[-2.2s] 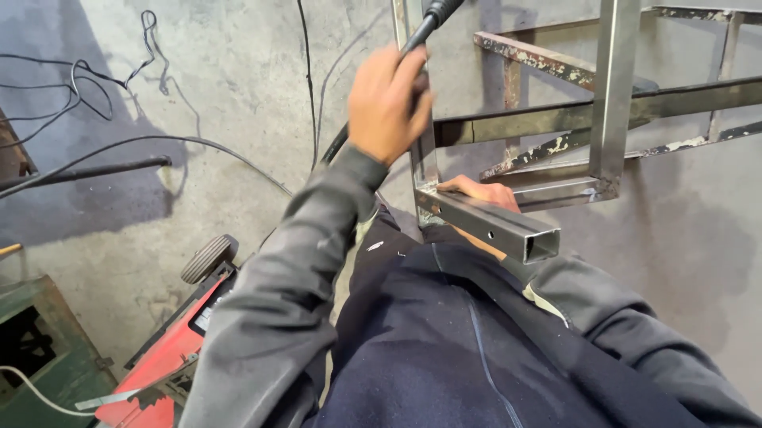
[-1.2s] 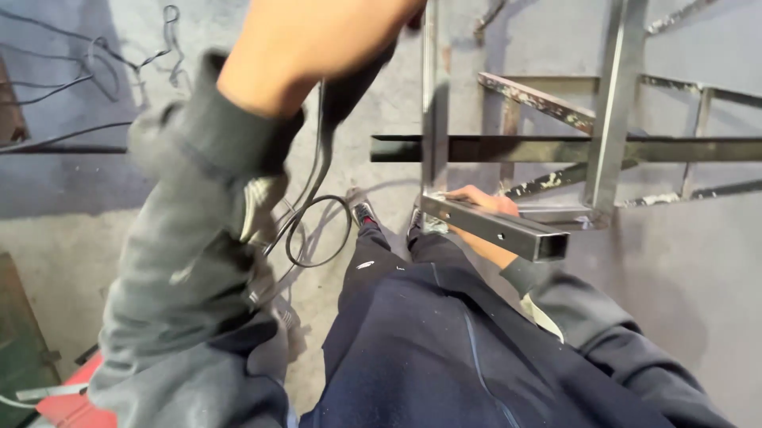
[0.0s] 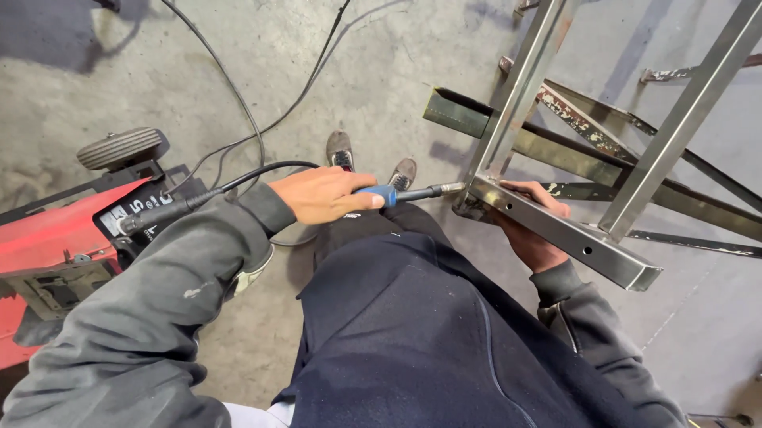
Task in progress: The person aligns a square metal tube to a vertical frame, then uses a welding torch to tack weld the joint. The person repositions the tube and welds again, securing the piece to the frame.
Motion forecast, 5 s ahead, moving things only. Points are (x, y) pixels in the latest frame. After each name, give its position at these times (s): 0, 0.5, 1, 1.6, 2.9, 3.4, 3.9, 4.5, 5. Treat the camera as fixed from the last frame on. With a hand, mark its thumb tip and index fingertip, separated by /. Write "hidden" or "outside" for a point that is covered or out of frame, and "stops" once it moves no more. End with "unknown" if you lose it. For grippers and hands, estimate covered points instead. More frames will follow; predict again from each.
welding torch with blue handle: (374, 196) (378, 194) (375, 196) (378, 193) (373, 193) (370, 181) (365, 183) (358, 185) (351, 194)
short square metal tube with holes: (554, 232) (547, 228) (546, 229) (549, 228) (540, 228) (553, 230) (562, 228) (563, 228) (579, 230)
left hand: (383, 199)/(362, 208) (385, 198)/(361, 207) (385, 198)/(358, 205) (385, 196)/(361, 204) (380, 195)/(365, 203) (373, 182)/(366, 188) (368, 184)/(363, 188) (359, 188)/(359, 186) (352, 198)/(358, 187)

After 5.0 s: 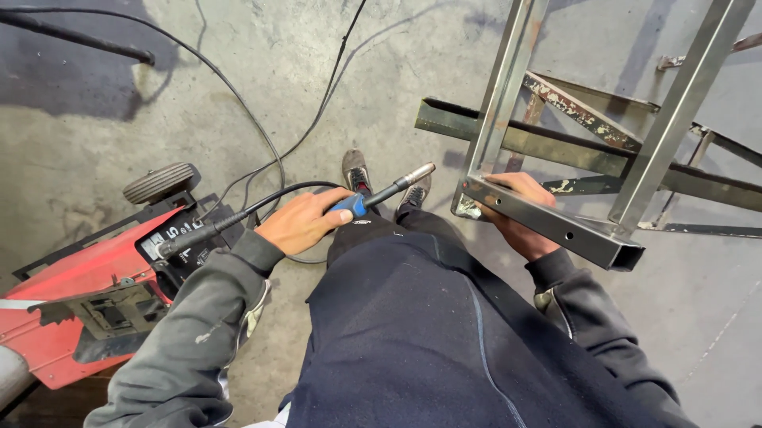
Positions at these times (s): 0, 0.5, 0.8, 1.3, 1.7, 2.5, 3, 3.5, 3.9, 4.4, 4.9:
welding torch with blue handle: (350, 207) (371, 201) (436, 200) (451, 190) (449, 189) (443, 214) (414, 210) (375, 296) (375, 310) (450, 364) (490, 396)
short square metal tube with holes: (545, 221) (559, 221) (563, 222) (577, 226) (587, 230) (584, 231) (589, 235) (638, 346) stops
left hand: (350, 210)/(358, 200) (394, 227)/(384, 168) (447, 223)/(430, 149) (456, 213)/(440, 137) (456, 212)/(443, 139) (454, 235)/(431, 159) (424, 228)/(398, 172) (388, 302)/(352, 279) outside/(397, 424) outside outside
right hand: (481, 200)/(486, 179) (484, 209)/(494, 180) (478, 210)/(489, 183) (467, 206)/(490, 180) (466, 206)/(491, 183) (477, 204)/(495, 173) (484, 206)/(502, 177) (369, 344)/(353, 283) (358, 329)/(352, 309) (421, 370)/(417, 346) (463, 404)/(459, 380)

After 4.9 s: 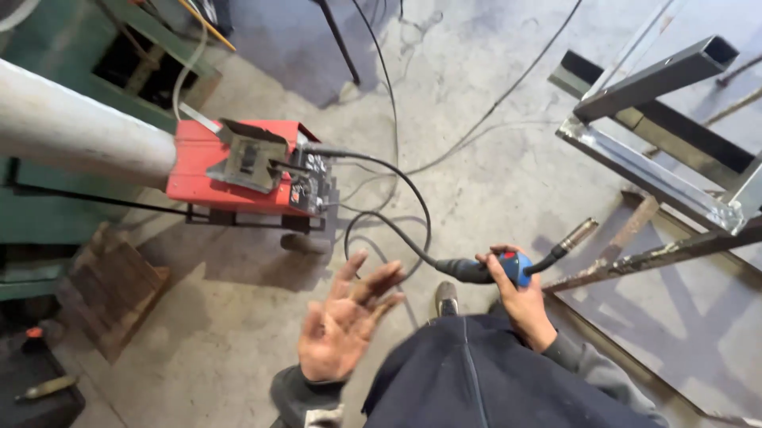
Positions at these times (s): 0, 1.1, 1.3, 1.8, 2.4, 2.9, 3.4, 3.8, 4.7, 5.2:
welding torch with blue handle: (512, 267) (481, 243) (480, 241) (497, 219) (503, 202) (501, 207) (504, 204) (505, 201) (368, 267) (335, 325)
left hand: (328, 316)/(375, 266) (504, 263)/(470, 203) (493, 261)/(481, 212) (503, 224)/(494, 212) (513, 201)/(491, 200) (511, 214)/(486, 192) (515, 204)/(486, 194) (517, 198)/(486, 196) (380, 267)/(357, 263) (342, 324)/(329, 318)
right hand: (488, 259)/(490, 248) (507, 237)/(521, 202) (569, 159)/(585, 143) (554, 145)/(556, 133) (530, 159)/(519, 166) (533, 171)/(520, 173) (536, 170)/(522, 174) (536, 169)/(522, 173) (353, 180)/(358, 190) (275, 162)/(292, 168)

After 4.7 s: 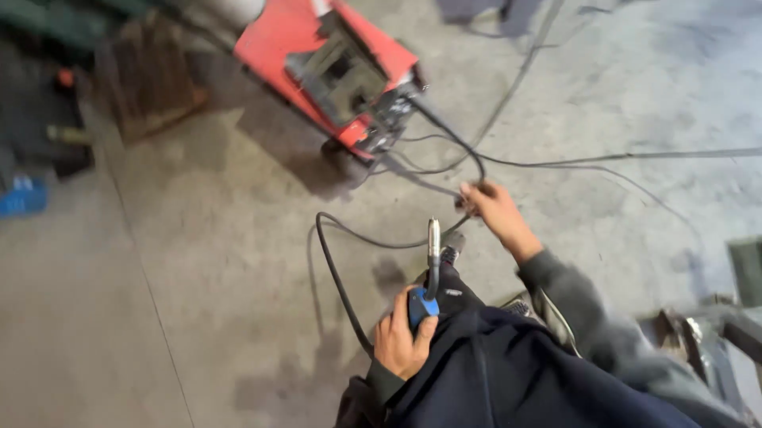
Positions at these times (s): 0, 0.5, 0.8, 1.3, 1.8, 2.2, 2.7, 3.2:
welding torch with blue handle: (423, 307) (352, 325) (345, 304) (536, 348) (611, 354) (586, 361) (594, 354) (604, 353)
handheld welding shield: (339, 74) (384, 70) (479, 122) outside outside outside outside outside
left hand: (435, 321)/(413, 290) (360, 334)/(350, 311) (352, 318)/(361, 309) (541, 364)/(535, 326) (615, 376)/(597, 337) (596, 376)/(576, 342) (601, 372)/(582, 336) (614, 370)/(588, 334)
right hand: (466, 188)/(460, 195) (392, 85)/(404, 102) (479, 222)/(480, 206) outside outside outside outside outside

